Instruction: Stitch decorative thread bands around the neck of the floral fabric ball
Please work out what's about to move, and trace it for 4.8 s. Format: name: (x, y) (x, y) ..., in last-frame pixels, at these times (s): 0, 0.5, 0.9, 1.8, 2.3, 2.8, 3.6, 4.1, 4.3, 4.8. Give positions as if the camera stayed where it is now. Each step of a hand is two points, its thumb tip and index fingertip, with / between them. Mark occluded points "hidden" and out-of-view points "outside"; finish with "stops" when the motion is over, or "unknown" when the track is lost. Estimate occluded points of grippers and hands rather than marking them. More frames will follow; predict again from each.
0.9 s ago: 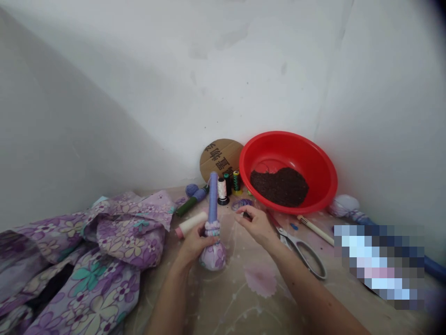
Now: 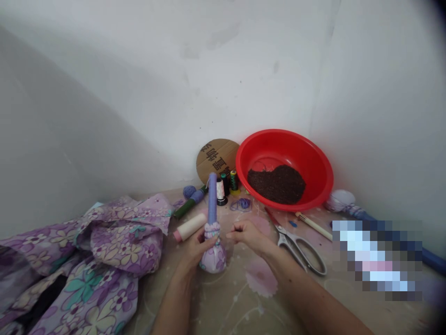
floral fabric ball with purple handle: (213, 238) (212, 239) (209, 243) (202, 246) (203, 246) (206, 245) (210, 244) stops
sewing needle with thread: (226, 235) (229, 258) (235, 252) hidden hidden (232, 237) (220, 237) stops
left hand: (219, 237)/(216, 233) (217, 238)/(216, 234) (213, 242)/(213, 234) (208, 233)/(209, 239) (208, 232)/(208, 235) (204, 226)/(211, 233) (215, 242)/(216, 236) (213, 239)/(215, 236) (211, 236)/(214, 230) (211, 237)/(213, 232)
right hand: (226, 238)/(231, 241) (231, 264)/(232, 264) (235, 254)/(240, 256) (213, 279)/(219, 283) (220, 298)/(223, 300) (234, 239)/(233, 244) (223, 240)/(217, 236) stops

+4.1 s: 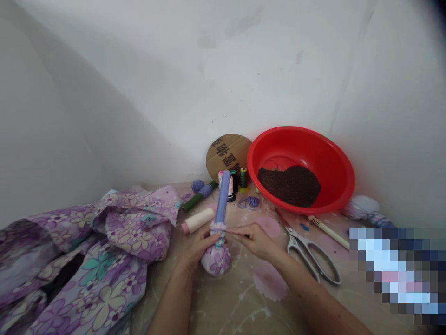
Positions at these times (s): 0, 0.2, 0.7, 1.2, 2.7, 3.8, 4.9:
floral fabric ball with purple handle: (218, 239) (219, 239) (219, 238) (219, 240) (219, 246) (220, 247) (221, 250)
right hand: (231, 237)/(224, 232) (231, 238)/(224, 231) (233, 236)/(225, 231) (233, 237)/(224, 231) (232, 235)/(226, 236) (234, 237)/(228, 236) (237, 239)/(230, 240)

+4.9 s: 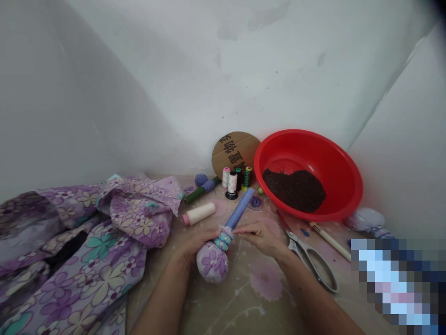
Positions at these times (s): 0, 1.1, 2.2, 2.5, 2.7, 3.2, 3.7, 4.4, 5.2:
left hand: (224, 231)/(228, 235) (224, 232)/(227, 236) (224, 230)/(224, 235) (222, 230)/(225, 234) (222, 229)/(225, 235) (224, 230)/(225, 230) (227, 233)/(224, 230) (225, 230)/(228, 221) (230, 231)/(231, 230)
right hand: (238, 235)/(230, 236) (236, 234)/(230, 235) (235, 233)/(228, 234) (234, 233)/(228, 234) (233, 232)/(229, 234) (232, 231)/(231, 232) (237, 240)/(229, 223) (237, 229)/(231, 230) (232, 230)/(229, 233)

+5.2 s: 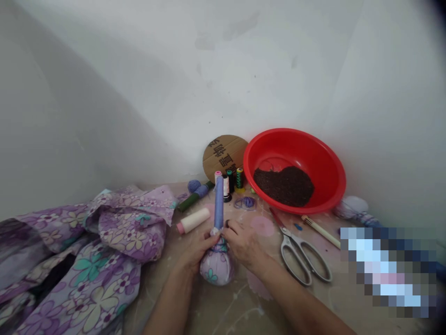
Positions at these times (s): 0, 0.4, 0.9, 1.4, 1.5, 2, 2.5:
sewing needle with thread: hidden hidden (240, 213) (275, 199) (259, 198) (238, 220) (227, 251)
right hand: (225, 234)/(223, 238) (225, 235)/(222, 237) (242, 212)/(241, 217) (283, 193)/(283, 193) (264, 200)/(261, 201) (241, 221)/(239, 227) (232, 251)/(230, 251)

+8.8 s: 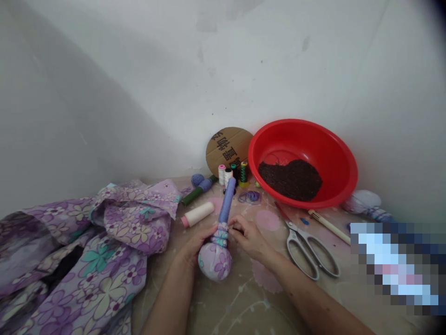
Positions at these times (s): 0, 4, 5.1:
sewing needle with thread: (229, 229) (231, 229) (222, 250)
right hand: (231, 231)/(229, 230) (230, 230)/(237, 238) (222, 253)/(224, 259)

